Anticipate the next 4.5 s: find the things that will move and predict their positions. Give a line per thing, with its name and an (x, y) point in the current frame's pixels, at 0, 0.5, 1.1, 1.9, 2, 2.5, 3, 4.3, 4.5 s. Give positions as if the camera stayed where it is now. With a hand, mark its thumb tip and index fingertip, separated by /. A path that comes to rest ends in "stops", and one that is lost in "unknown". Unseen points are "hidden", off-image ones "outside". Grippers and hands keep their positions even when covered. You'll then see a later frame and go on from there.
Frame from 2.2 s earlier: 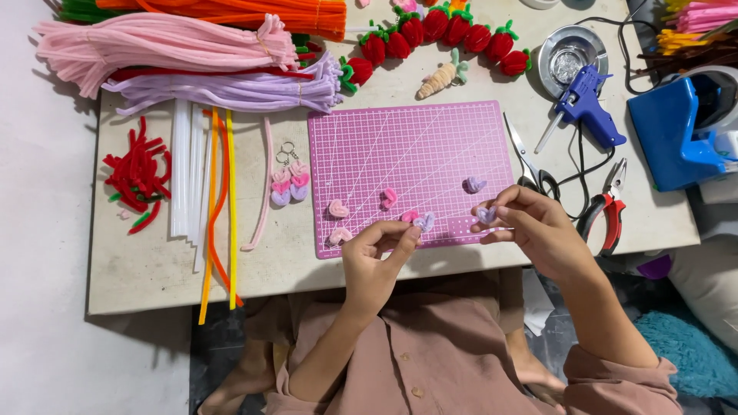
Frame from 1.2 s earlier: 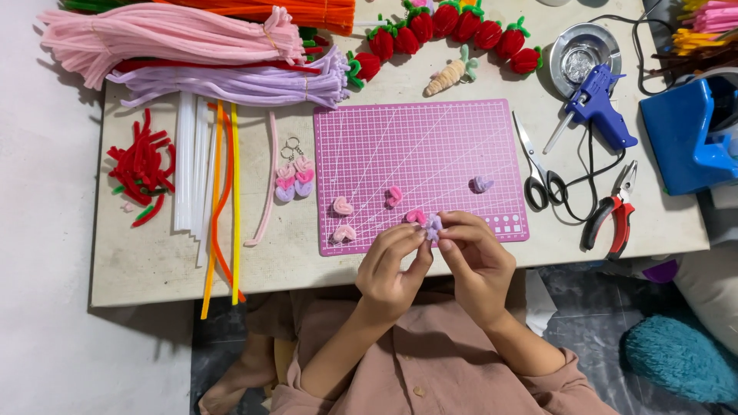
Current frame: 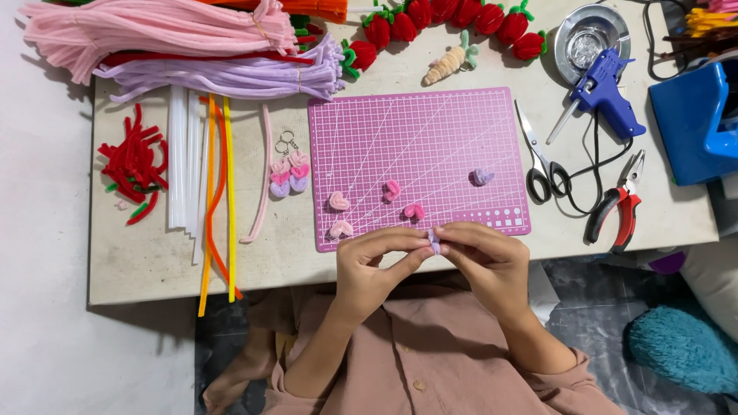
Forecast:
lavender pipe-cleaner heart: (432, 241) (435, 241) (430, 226) (451, 213) (472, 208) (500, 198) (496, 199) stops
lavender pipe-cleaner heart: (436, 241) (438, 241) (432, 226) (452, 213) (473, 208) (500, 198) (496, 199) stops
lavender pipe-cleaner heart: (481, 176) (481, 176) (481, 176) (481, 176) (481, 176) (481, 176) (481, 176) (464, 213) (462, 227)
left hand: (431, 253)/(427, 242) (437, 251)/(433, 243) (431, 231)/(426, 226) (387, 223)/(392, 205) (347, 215)/(354, 201) (338, 238)/(333, 217) (346, 228)/(342, 217) (461, 223)/(463, 211) (456, 234)/(460, 224)
right hand: (435, 247)/(435, 234) (435, 247)/(435, 236) (431, 237)/(429, 213) (457, 217)/(459, 204) (481, 212)/(480, 200) (552, 186)/(557, 172) (490, 207)/(494, 189) (601, 117)/(629, 79) (617, 106)/(630, 76)

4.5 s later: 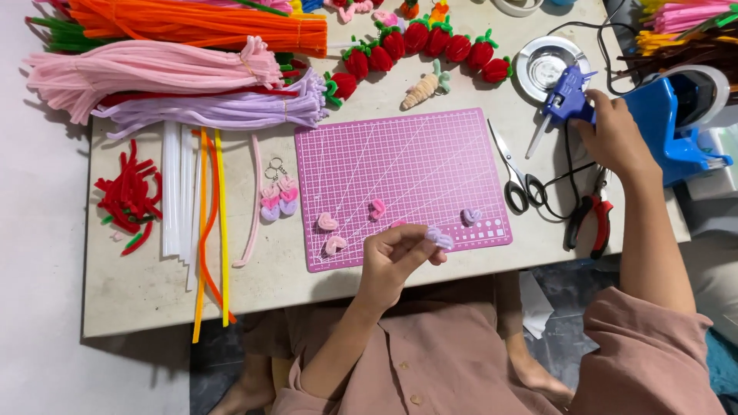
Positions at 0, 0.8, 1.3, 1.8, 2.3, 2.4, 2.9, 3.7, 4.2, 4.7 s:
blue hot glue gun: (568, 98) (546, 300) (536, 294) (534, 292) (532, 287) (533, 287) (537, 285) (591, 109) (567, 91) (561, 99)
lavender pipe-cleaner heart: (439, 239) (447, 273) (447, 273) (444, 271) (442, 268) (443, 268) (443, 269) (410, 252) (348, 235) (346, 237)
left hand: (432, 245)/(435, 236) (438, 274)/(447, 267) (439, 272)/(445, 266) (436, 271)/(444, 263) (433, 272)/(440, 260) (433, 271)/(441, 260) (432, 270)/(438, 260) (401, 260)/(402, 244) (342, 243)/(346, 230) (341, 246)/(343, 236)
right hand: (576, 121)/(586, 93) (534, 299)/(510, 266) (522, 290)/(513, 270) (518, 301)/(513, 266) (519, 298)/(516, 269) (521, 299)/(518, 270) (530, 287)/(524, 270) (593, 130)/(608, 99) (584, 110)/(604, 65) (399, 244)/(392, 227)

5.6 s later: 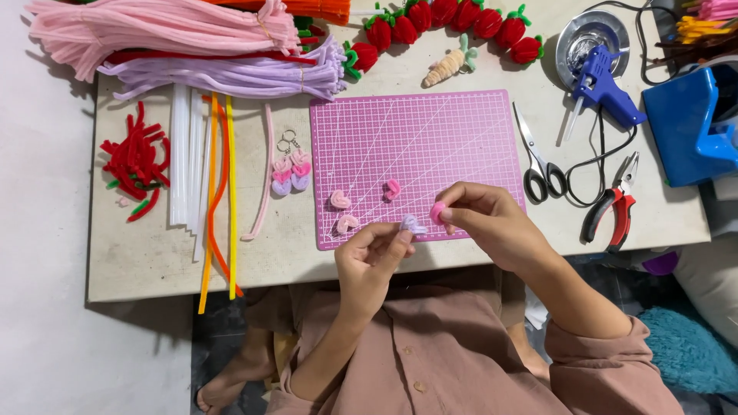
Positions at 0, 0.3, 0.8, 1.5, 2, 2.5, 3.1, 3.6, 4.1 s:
lavender pipe-cleaner heart: (413, 226) (417, 227) (417, 227) (326, 197) (327, 197) (402, 213) (410, 210) stops
hot pink pipe-cleaner heart: (439, 213) (437, 210) (447, 212) (343, 272) (358, 260) (418, 207) (423, 206) (424, 203) (423, 199)
left hand: (409, 234)/(409, 228) (414, 235)/(413, 229) (412, 236)/(413, 229) (322, 203)/(324, 200) (324, 203)/(327, 201) (403, 220)/(400, 215) (408, 218)/(409, 215) (410, 216)/(411, 214) (410, 220)/(406, 220)
right hand: (441, 213)/(436, 213) (442, 210)/(428, 202) (451, 216)/(449, 191) (389, 244)/(384, 233) (355, 264)/(354, 258) (421, 212)/(426, 205) (422, 214)/(433, 200) (420, 210)/(437, 195) (422, 206)/(439, 197)

